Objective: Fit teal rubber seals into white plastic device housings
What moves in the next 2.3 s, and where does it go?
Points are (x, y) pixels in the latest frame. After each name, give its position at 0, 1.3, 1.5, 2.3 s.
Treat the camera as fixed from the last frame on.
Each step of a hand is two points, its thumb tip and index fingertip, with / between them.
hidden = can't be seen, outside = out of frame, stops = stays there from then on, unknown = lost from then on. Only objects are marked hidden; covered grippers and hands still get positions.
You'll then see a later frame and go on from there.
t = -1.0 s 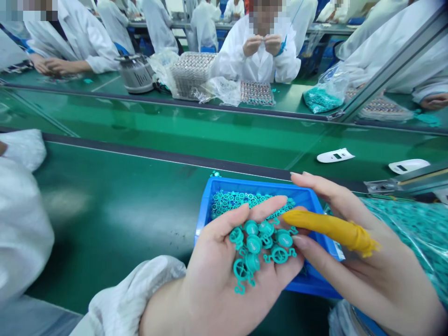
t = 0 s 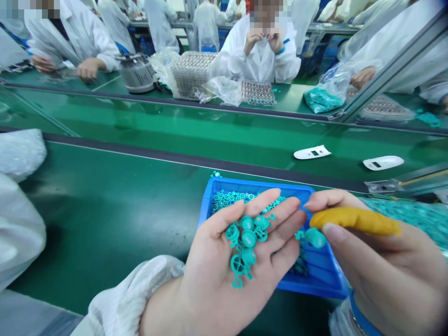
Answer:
handful of teal rubber seals: (246, 245) (246, 253) (243, 249) (249, 257)
left hand: (249, 200)/(273, 188) (250, 204)/(281, 192) (245, 202)/(277, 187) (254, 207)/(286, 195)
right hand: (319, 220)/(311, 213) (333, 253)/(317, 246) unknown

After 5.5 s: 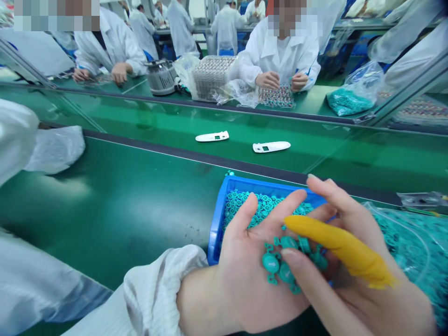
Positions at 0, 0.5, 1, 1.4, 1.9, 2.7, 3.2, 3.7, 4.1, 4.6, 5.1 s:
white plastic device housing: (212, 136) (212, 136) (212, 136) (190, 93) hidden (206, 264) (229, 269) (237, 278) (237, 283) (222, 284) (101, 269)
white plastic device housing: (271, 147) (271, 147) (271, 147) (237, 131) (216, 112) (201, 254) (224, 281) (241, 307) hidden (224, 316) (142, 227)
teal rubber seal: hidden hidden hidden hidden hidden (270, 213) (260, 217) (264, 225) (267, 232) (220, 200) (195, 183)
left hand: (259, 192)/(313, 188) (250, 187)/(298, 177) (206, 136)/(203, 125) (217, 125)/(215, 123) (238, 160)/(227, 141) (222, 270)/(235, 230) (241, 312)/(253, 244) outside/(259, 253) outside/(263, 259) outside/(249, 249) (155, 248)/(159, 221)

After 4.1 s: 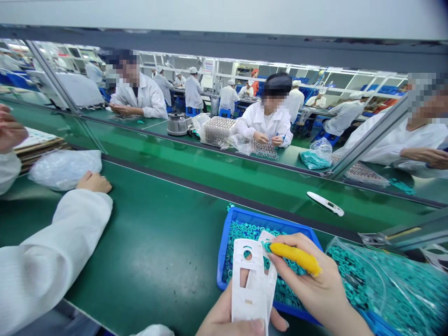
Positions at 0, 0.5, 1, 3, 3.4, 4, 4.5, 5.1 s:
white plastic device housing: (248, 287) (238, 287) (166, 266) (227, 282) (224, 280) (226, 282) (232, 286) (227, 283)
white plastic device housing: (270, 273) (257, 273) (199, 234) hidden hidden hidden hidden hidden
teal rubber seal: (267, 246) (231, 224) (207, 210) hidden hidden hidden hidden hidden
teal rubber seal: hidden hidden hidden (228, 242) (225, 241) (226, 242) (225, 243) (228, 255)
left hand: (266, 322)/(264, 272) (251, 318)/(252, 266) (177, 262)/(172, 243) (211, 261)/(226, 236) (209, 257)/(221, 234) (213, 255)/(226, 237) (216, 267)/(229, 241) (213, 289)/(226, 246)
right hand: (272, 251)/(274, 246) (260, 251)/(257, 240) (206, 214)/(201, 204) (231, 242)/(232, 242) (227, 245)/(232, 247) (223, 251)/(235, 252) (224, 243)/(237, 244) (227, 261)/(218, 264)

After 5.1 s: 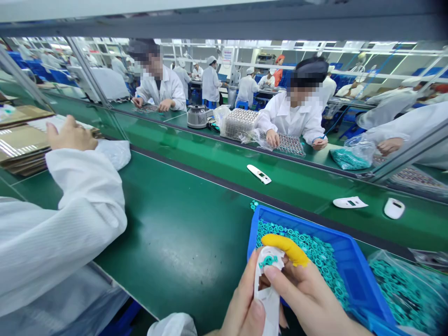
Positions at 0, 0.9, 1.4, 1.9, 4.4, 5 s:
white plastic device housing: (268, 291) (256, 283) (253, 274) (179, 195) hidden hidden
white plastic device housing: (259, 174) (259, 174) (259, 174) (259, 174) (235, 201) (187, 194)
white plastic device housing: (350, 202) (350, 202) (350, 202) (313, 190) (214, 223) (214, 223)
white plastic device housing: (394, 208) (394, 208) (394, 208) (394, 208) (245, 312) (226, 312)
teal rubber seal: (268, 261) (258, 271) (256, 265) hidden hidden hidden
left hand: (255, 296)/(258, 248) (254, 270)/(268, 257) (249, 259)/(252, 243) (179, 191)/(176, 190) (223, 193)/(226, 192) (185, 193)/(181, 185)
right hand: (268, 267)/(257, 269) (273, 279)/(247, 255) (270, 272)/(248, 250) (301, 193)/(302, 188) (186, 279)/(193, 275) (216, 255)/(215, 247)

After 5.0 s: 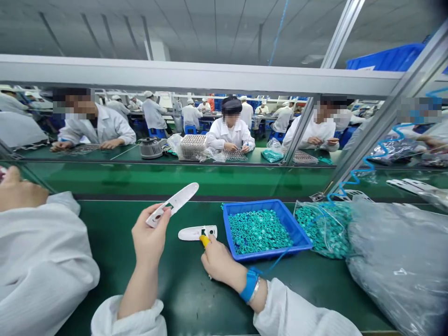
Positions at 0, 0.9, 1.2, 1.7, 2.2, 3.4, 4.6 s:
white plastic device housing: (173, 203) (197, 262) (204, 266) (209, 254) (214, 253) (220, 248) (152, 213)
white plastic device housing: (200, 243) (204, 248) (207, 244) (220, 243) (221, 232) hidden (145, 260)
teal rubber seal: hidden hidden hidden hidden hidden (219, 228) (159, 203)
left hand: (167, 210)/(161, 206) (192, 251)/(194, 256) (210, 251)/(215, 251) (227, 255)/(230, 260) (228, 252)/(227, 245) (238, 251)/(232, 243) (167, 259)/(171, 252)
right hand: (205, 253)/(203, 249) (206, 275)/(192, 262) (231, 278)/(218, 263) (248, 225)/(249, 229) (248, 224)/(248, 226) (223, 227)/(221, 223) (157, 201)/(159, 199)

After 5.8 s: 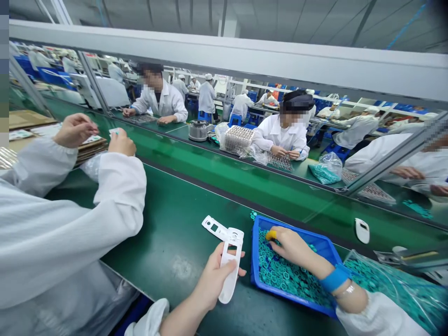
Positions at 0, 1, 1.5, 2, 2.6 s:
white plastic device housing: (230, 265) (247, 279) (246, 282) stops
left hand: (241, 257)/(236, 244) (263, 276)/(261, 250) (265, 257)/(265, 255) (260, 258)/(265, 256) (262, 260)/(265, 254)
right hand: (273, 241)/(268, 242) (271, 258)/(260, 257) (263, 261)/(258, 252) (265, 263)/(261, 258) (263, 260)/(258, 247)

